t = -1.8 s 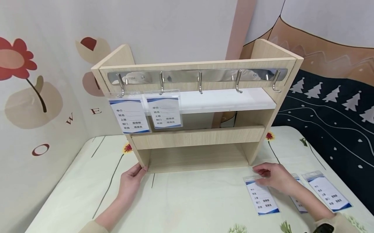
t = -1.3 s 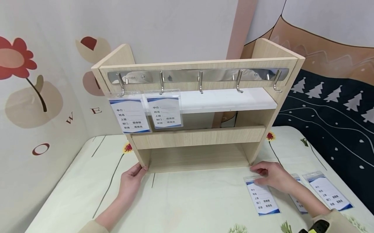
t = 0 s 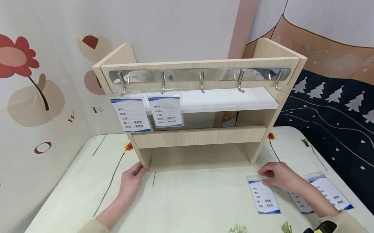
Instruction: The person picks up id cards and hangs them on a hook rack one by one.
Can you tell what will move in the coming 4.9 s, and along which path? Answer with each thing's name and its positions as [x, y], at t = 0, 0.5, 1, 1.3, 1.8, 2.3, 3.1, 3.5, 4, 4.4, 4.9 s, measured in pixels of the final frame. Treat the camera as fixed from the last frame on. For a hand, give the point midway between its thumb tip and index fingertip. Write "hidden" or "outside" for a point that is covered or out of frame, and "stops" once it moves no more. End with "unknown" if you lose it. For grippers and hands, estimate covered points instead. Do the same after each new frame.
blue and white ID card: [263, 195] [263, 196] [263, 196] [263, 197] [264, 197] [263, 198] [249, 183] [242, 173] [235, 163] [228, 152] [218, 141]
right hand: [256, 179] [256, 180] [256, 181] [256, 182] [257, 183] [256, 182] [248, 166] [241, 158] [236, 149] [231, 139] [221, 127]

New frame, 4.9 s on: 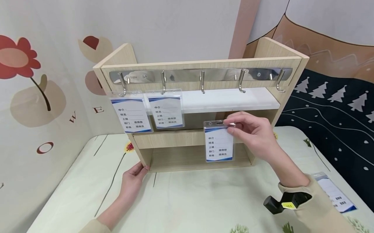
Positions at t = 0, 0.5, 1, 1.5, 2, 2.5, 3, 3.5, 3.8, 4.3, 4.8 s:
blue and white ID card: [219, 142] [211, 133] [207, 123] [203, 118] [200, 114] [200, 113] [201, 111] [201, 112] [200, 111] [198, 108] [199, 108]
right hand: [222, 128] [217, 120] [213, 109] [209, 103] [207, 96] [206, 94] [206, 93] [205, 92] [204, 92] [207, 96] [222, 112]

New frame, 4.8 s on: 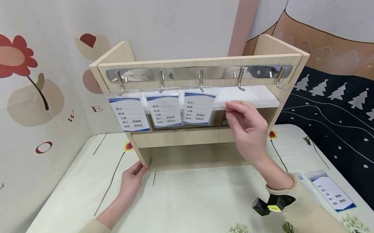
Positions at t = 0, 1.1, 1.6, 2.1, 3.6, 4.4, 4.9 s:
right hand: [222, 111] [260, 143] [273, 153] [285, 157] [292, 176] stops

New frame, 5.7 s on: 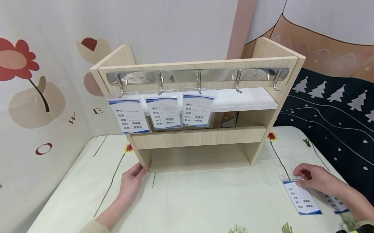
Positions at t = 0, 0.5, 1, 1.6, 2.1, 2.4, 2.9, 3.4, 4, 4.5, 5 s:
blue and white ID card: [301, 196] [302, 196] [299, 192] [295, 186] [293, 183] [292, 182] [286, 177] [279, 167] [271, 155] [262, 147] [255, 136]
right hand: [291, 178] [291, 179] [291, 175] [290, 167] [290, 164] [290, 163] [284, 159] [283, 149] [277, 138] [270, 131] [263, 121]

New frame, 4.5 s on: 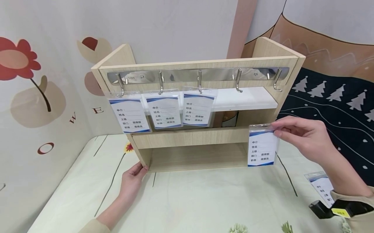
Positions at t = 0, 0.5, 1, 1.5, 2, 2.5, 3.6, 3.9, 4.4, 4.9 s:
blue and white ID card: [262, 146] [256, 136] [247, 124] [243, 119] [237, 114] [235, 113] [236, 115] [235, 113] [235, 111] [233, 109]
right hand: [270, 130] [264, 121] [259, 108] [254, 101] [247, 95] [246, 93] [241, 91] [241, 90] [243, 92] [252, 98]

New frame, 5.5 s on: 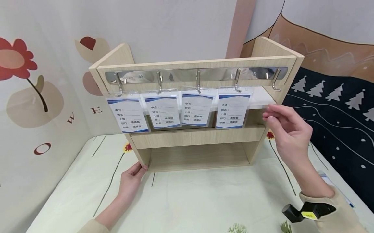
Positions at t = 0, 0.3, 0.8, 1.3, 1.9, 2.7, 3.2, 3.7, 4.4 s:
blue and white ID card: [328, 183] [328, 183] [328, 183] [328, 183] [328, 183] [331, 192] [330, 192] [329, 193] [329, 195]
right hand: [264, 113] [277, 123] [301, 138] [313, 145] [317, 159] [318, 172] [317, 175] [317, 177] [320, 175]

